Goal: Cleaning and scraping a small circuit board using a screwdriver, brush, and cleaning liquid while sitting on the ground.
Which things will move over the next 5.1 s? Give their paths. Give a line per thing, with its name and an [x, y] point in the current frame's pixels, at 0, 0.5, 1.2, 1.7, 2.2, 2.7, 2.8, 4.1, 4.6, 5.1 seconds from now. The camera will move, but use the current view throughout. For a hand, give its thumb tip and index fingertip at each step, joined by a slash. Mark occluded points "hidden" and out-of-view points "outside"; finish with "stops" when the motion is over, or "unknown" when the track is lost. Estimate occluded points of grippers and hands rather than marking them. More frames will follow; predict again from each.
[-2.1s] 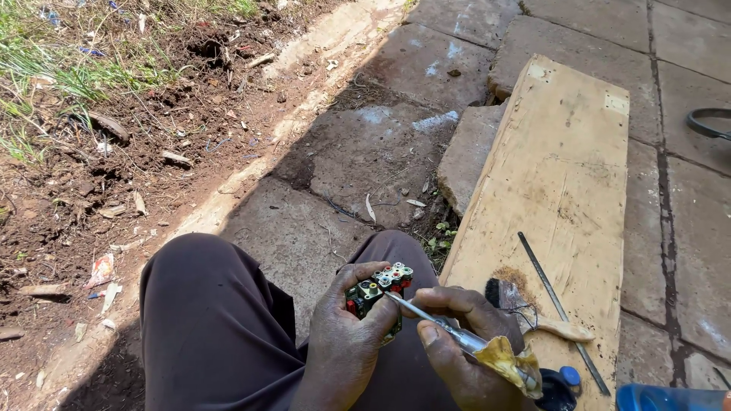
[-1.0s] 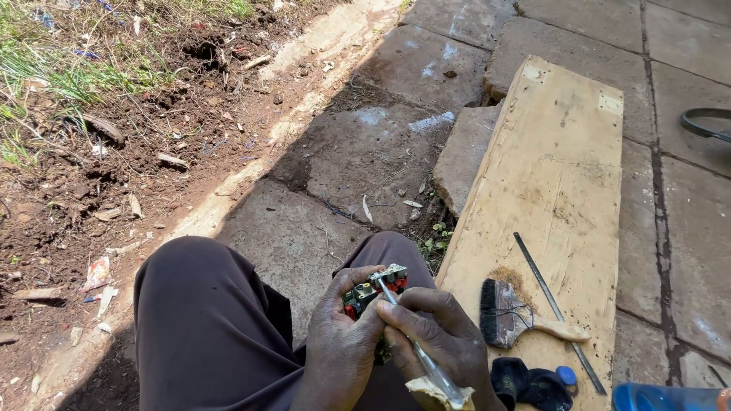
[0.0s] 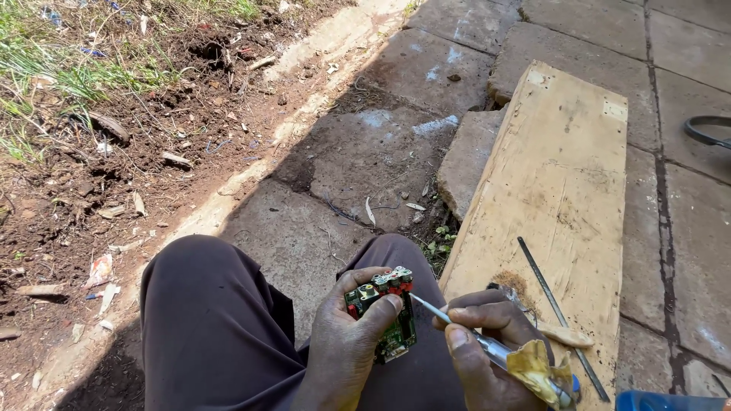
small green circuit board: [386, 316] [388, 321] [397, 335] [376, 347] [361, 337] [350, 342] [357, 348] [383, 359] [389, 365] [379, 366]
screwdriver with taped handle: [491, 347] [468, 343] [498, 349] [459, 357] [406, 371] [419, 380] [435, 379] [453, 335] [470, 316] [495, 330]
small metal plate with holes: [394, 276] [391, 278] [394, 288] [365, 310] [357, 309] [339, 305] [339, 310] [383, 311] [410, 306] [467, 296]
left hand: [395, 307]/[387, 276] [396, 300]/[392, 279] [372, 290]/[378, 277] [335, 283]/[377, 301] [335, 280]/[361, 306] [310, 274]/[350, 293] [306, 273]/[355, 295] [346, 284]/[385, 311] [361, 281]/[403, 312] [346, 284]/[393, 304]
right hand: [453, 334]/[455, 319] [426, 324]/[427, 304] [463, 333]/[457, 314] [420, 348]/[416, 334] [379, 360]/[379, 338] [391, 374]/[396, 355] [405, 372]/[416, 337] [408, 336]/[416, 297] [433, 310]/[432, 296] [478, 307]/[476, 301]

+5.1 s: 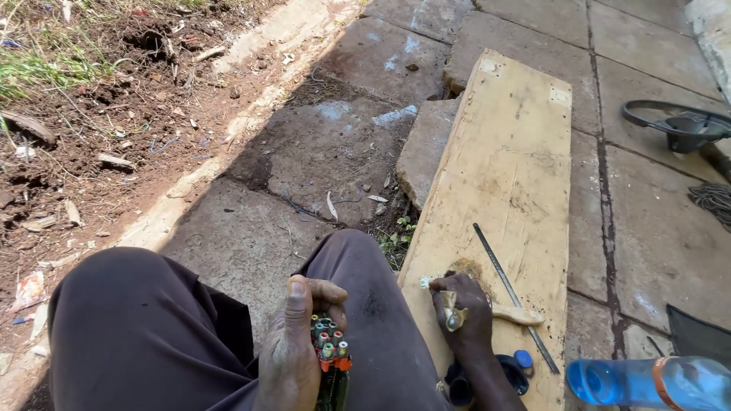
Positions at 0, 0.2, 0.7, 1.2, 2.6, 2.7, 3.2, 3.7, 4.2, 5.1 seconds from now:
small green circuit board: [331, 368] [331, 368] [329, 334] [348, 328] [346, 316] [326, 312] [349, 339] [349, 330] [352, 290] [363, 282]
screwdriver with taped handle: [452, 314] [459, 315] [391, 343] [409, 313] [434, 271] [449, 267] [447, 325] [447, 325] [447, 325] hidden
thin hacksaw blade: [515, 298] [515, 298] hidden hidden hidden hidden [522, 287] [516, 280] [511, 255] [401, 295]
left hand: [291, 287]/[345, 301] [289, 289]/[342, 301] [278, 284]/[321, 287] [331, 297]/[342, 282] [377, 305]/[348, 258] [346, 286]/[342, 262] [366, 293]/[361, 271] [356, 275]/[372, 278] [363, 300]/[369, 292] [363, 295]/[355, 298]
right hand: [435, 293]/[433, 288] [445, 305]/[438, 291] [360, 343]/[357, 322] [375, 306]/[364, 290] [431, 271]/[410, 282] [440, 279]/[427, 294] [504, 291]/[506, 290] [509, 274]/[514, 283] [506, 270]/[510, 259] [415, 325]/[414, 308]

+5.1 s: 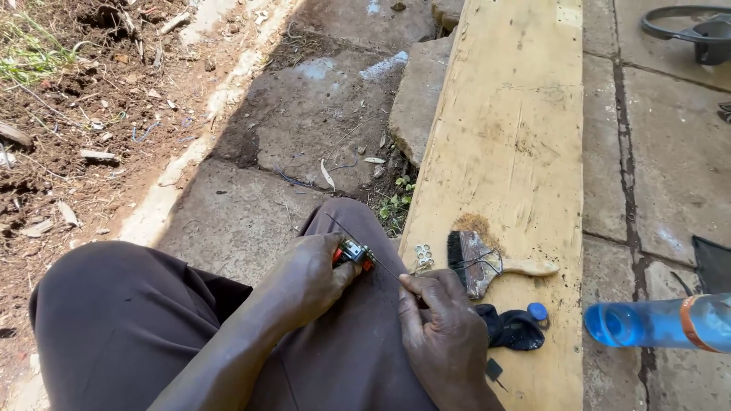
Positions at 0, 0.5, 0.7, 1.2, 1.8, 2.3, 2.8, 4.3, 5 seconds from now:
small green circuit board: [352, 256] [349, 252] [349, 254] [355, 259] [356, 255] [364, 263] [375, 278] stops
thin hacksaw blade: [386, 267] [384, 266] [377, 257] [384, 272] [388, 271] [403, 278] [411, 279] [409, 277] [400, 278]
left hand: [352, 269]/[345, 273] [350, 268]/[345, 273] [349, 268]/[347, 269] [354, 271]/[347, 270] [354, 266]/[347, 266] [358, 275]/[353, 250] [389, 290]/[356, 245] [393, 300]/[364, 249] [389, 298]/[363, 245]
right hand: [406, 294]/[405, 277] [398, 288]/[397, 275] [391, 279]/[390, 267] [396, 290]/[396, 277] [398, 285]/[398, 273] [409, 296]/[411, 285] [419, 306]/[421, 291] [416, 300]/[415, 282] [410, 300]/[409, 281]

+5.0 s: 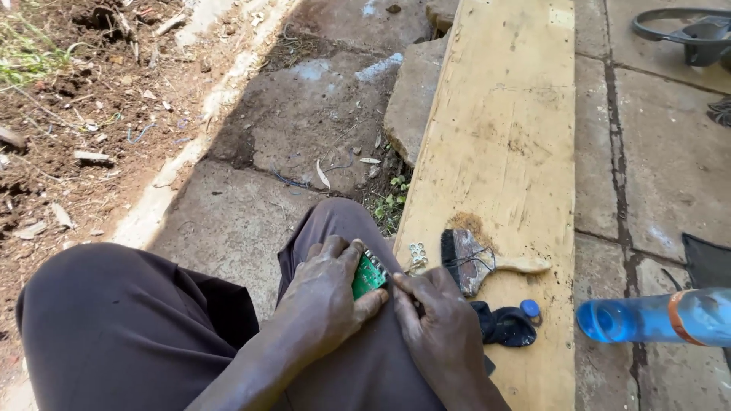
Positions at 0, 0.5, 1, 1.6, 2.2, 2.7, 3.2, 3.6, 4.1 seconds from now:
small green circuit board: [368, 277] [369, 280] [364, 273] [368, 278] [370, 278] [371, 276] [372, 277] [372, 268] [368, 255]
thin hacksaw blade: [392, 277] [394, 282] [404, 281] [407, 282] [401, 290] [402, 287] [400, 291] [401, 281] [418, 275]
left hand: [382, 297]/[356, 244] [381, 299]/[355, 243] [383, 304]/[352, 238] [385, 303]/[351, 240] [387, 304]/[356, 238] [385, 301]/[356, 236] [386, 303]/[355, 237] [385, 302]/[357, 236] [379, 281]/[374, 223]
right hand: [402, 298]/[401, 280] [404, 300]/[403, 282] [415, 308]/[409, 286] [414, 310]/[410, 286] [410, 315]/[404, 291] [410, 312]/[405, 287] [408, 310]/[403, 285] [411, 307]/[406, 283] [423, 296]/[415, 275]

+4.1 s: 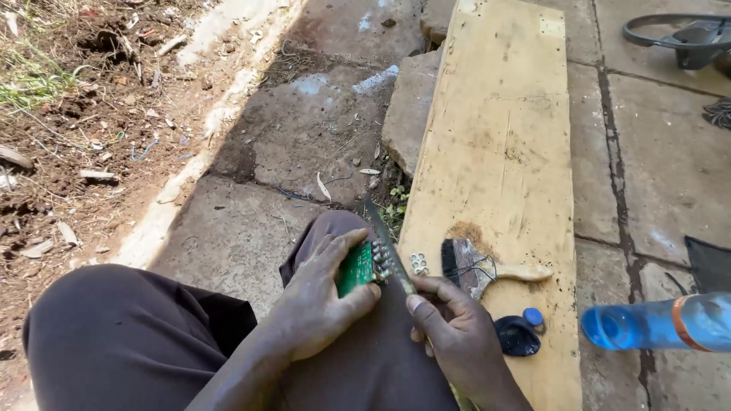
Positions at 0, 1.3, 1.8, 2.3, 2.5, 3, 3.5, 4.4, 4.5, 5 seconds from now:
small green circuit board: [358, 269] [339, 281] [349, 294] [353, 293] [353, 292] [354, 294] [364, 295] stops
thin hacksaw blade: [409, 288] [384, 311] [382, 309] [392, 318] [385, 297] [394, 319] [401, 316] [394, 319] [384, 301] [393, 320]
left hand: [368, 296]/[363, 237] [348, 294]/[360, 275] [344, 309]/[360, 280] [342, 313]/[362, 279] [344, 314]/[362, 280] [340, 313]/[362, 276] [352, 313]/[363, 276] [352, 310]/[354, 270] stops
right hand: [414, 308]/[407, 288] [411, 359]/[398, 328] [403, 339]/[394, 315] [412, 355]/[398, 330] [397, 327]/[389, 301] [408, 353]/[398, 327] [419, 354]/[406, 327] [407, 349]/[397, 323] [395, 330]/[390, 304] [413, 357]/[401, 332]

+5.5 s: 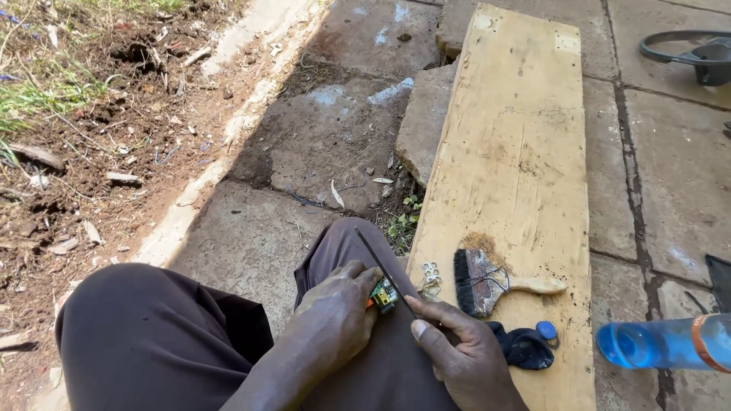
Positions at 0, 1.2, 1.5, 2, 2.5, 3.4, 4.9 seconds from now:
small green circuit board: [383, 296] [355, 312] [354, 313] [354, 312] [357, 310] [363, 309] [374, 295]
thin hacksaw blade: [405, 301] [407, 298] [395, 293] [392, 291] [395, 285] [396, 296] [394, 296]
left hand: [370, 311]/[377, 274] [374, 309]/[351, 258] [376, 307]/[358, 270] [375, 308]/[354, 266] [377, 308]/[353, 259] [376, 308]/[356, 265] [373, 314]/[353, 280]
right hand: [420, 332]/[408, 306] [419, 320]/[414, 301] [405, 310]/[401, 294] [405, 312]/[401, 294] [407, 305]/[402, 286] [406, 323]/[403, 305] [407, 323]/[403, 304]

